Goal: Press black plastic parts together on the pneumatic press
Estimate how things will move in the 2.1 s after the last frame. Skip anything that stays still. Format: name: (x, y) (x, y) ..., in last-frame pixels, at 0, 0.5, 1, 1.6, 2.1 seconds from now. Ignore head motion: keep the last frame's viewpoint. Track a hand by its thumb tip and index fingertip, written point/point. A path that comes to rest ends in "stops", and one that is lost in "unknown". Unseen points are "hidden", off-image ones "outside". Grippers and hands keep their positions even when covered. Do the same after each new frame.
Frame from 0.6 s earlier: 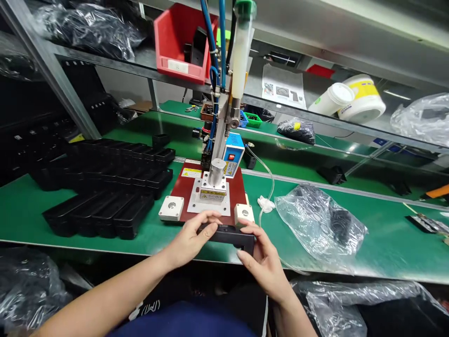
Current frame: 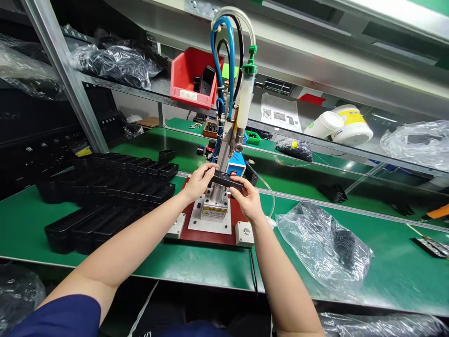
black ribbed plastic cover: (227, 181) (222, 184) (218, 184) stops
left hand: (214, 170)/(218, 168) (211, 171)/(217, 170) (199, 252)/(204, 246) unknown
right hand: (231, 189)/(231, 179) (226, 192)/(227, 183) (279, 235)/(272, 231) (307, 235)/(310, 235) (285, 231)/(278, 227)

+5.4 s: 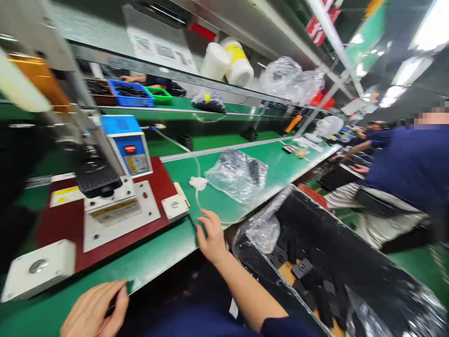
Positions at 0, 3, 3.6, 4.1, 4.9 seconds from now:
black plastic housing shell: hidden (181, 263) (119, 267) (103, 275) (78, 160)
left hand: (122, 289)/(122, 290) (190, 292)/(174, 236) (132, 282)/(113, 249) (79, 264)/(82, 246) (40, 123)/(79, 140)
right hand: (198, 228)/(194, 221) (186, 252)/(180, 225) (148, 285)/(146, 237) (127, 273)/(120, 249) (85, 171)/(91, 146)

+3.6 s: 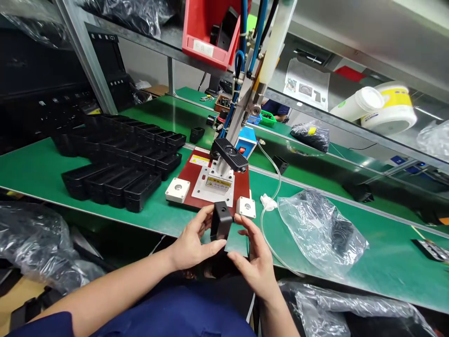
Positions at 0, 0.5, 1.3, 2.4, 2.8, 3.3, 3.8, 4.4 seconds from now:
black plastic housing shell: (221, 223) (216, 220) (233, 149) (231, 148) (230, 146) (233, 150) (237, 152) (236, 147)
left hand: (225, 239)/(221, 209) (212, 205)/(212, 195) (232, 125)/(235, 137) (232, 127)/(236, 137) (227, 134)/(235, 139) (229, 128)/(235, 133) (225, 123)/(229, 138) (226, 119)/(232, 132)
right hand: (227, 251)/(240, 218) (227, 231)/(230, 213) (237, 157)/(245, 144) (235, 155)/(236, 151) (232, 150)/(237, 141) (235, 157)/(247, 141) (235, 161)/(247, 152) (239, 154)/(249, 146)

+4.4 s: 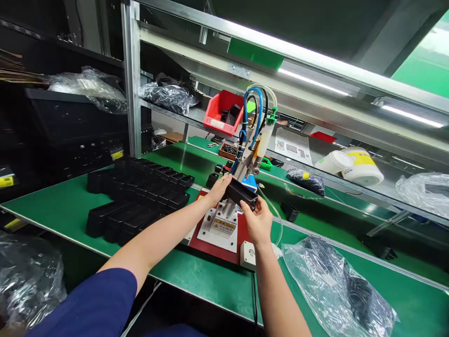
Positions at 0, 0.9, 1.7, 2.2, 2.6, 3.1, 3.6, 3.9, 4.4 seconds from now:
black plastic housing shell: (241, 194) (201, 174) (163, 170) hidden hidden hidden hidden hidden hidden
black ribbed plastic cover: hidden hidden hidden hidden hidden outside (175, 241) (225, 257) (220, 265)
left hand: (233, 173)/(237, 180) (202, 179)/(198, 175) (170, 172)/(166, 169) outside outside outside (177, 279)/(172, 268) (207, 286)/(206, 267) (204, 240)/(210, 225)
right hand: (243, 200)/(251, 193) (222, 274)/(218, 271) (223, 275)/(219, 276) (216, 273)/(217, 271) unknown

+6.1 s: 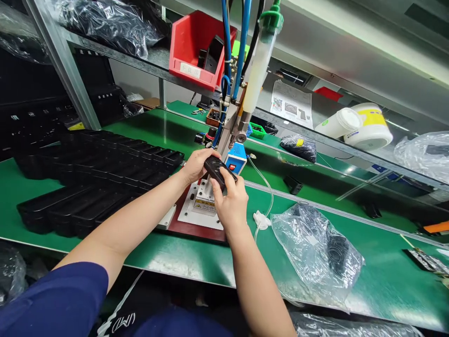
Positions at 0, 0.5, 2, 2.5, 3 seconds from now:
small black ring: hidden hidden hidden (301, 246) (273, 212)
right hand: (214, 181)/(220, 170) (217, 183)/(221, 172) (301, 233)/(305, 234) (301, 257)/(303, 257) (262, 217)/(264, 205)

